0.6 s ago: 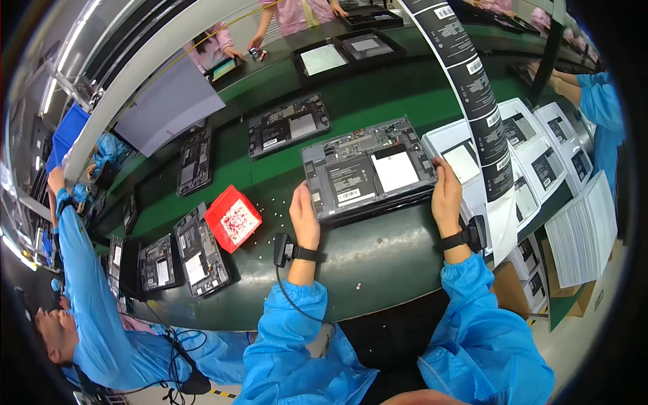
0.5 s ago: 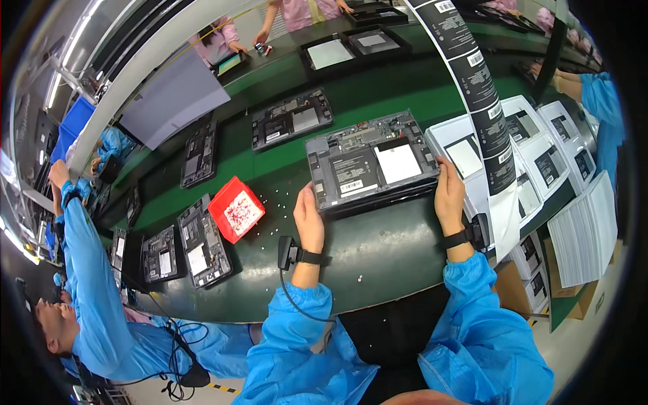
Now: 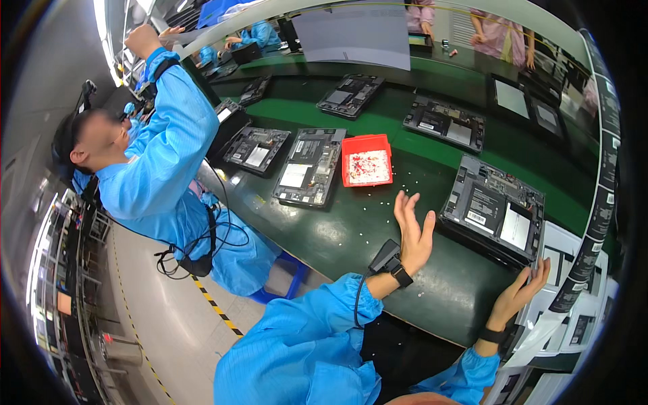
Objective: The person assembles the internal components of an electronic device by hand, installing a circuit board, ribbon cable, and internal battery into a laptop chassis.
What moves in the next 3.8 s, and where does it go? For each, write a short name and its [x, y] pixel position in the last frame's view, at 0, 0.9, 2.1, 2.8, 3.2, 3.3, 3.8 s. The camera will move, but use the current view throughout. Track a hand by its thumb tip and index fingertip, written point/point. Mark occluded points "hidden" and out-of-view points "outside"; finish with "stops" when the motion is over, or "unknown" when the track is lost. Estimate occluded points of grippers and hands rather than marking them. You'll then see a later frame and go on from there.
left hand: [431, 214]/[417, 195] [374, 365]/[385, 350] [373, 348]/[375, 333] [375, 349]/[379, 336] [373, 349]/[381, 334] [374, 348]/[383, 332] [371, 338]/[371, 327]
right hand: [530, 269]/[542, 258] [397, 371]/[397, 363] [403, 354]/[401, 348] [401, 355]/[402, 349] [404, 355]/[407, 350] [406, 356]/[410, 350] [427, 362]/[426, 361]

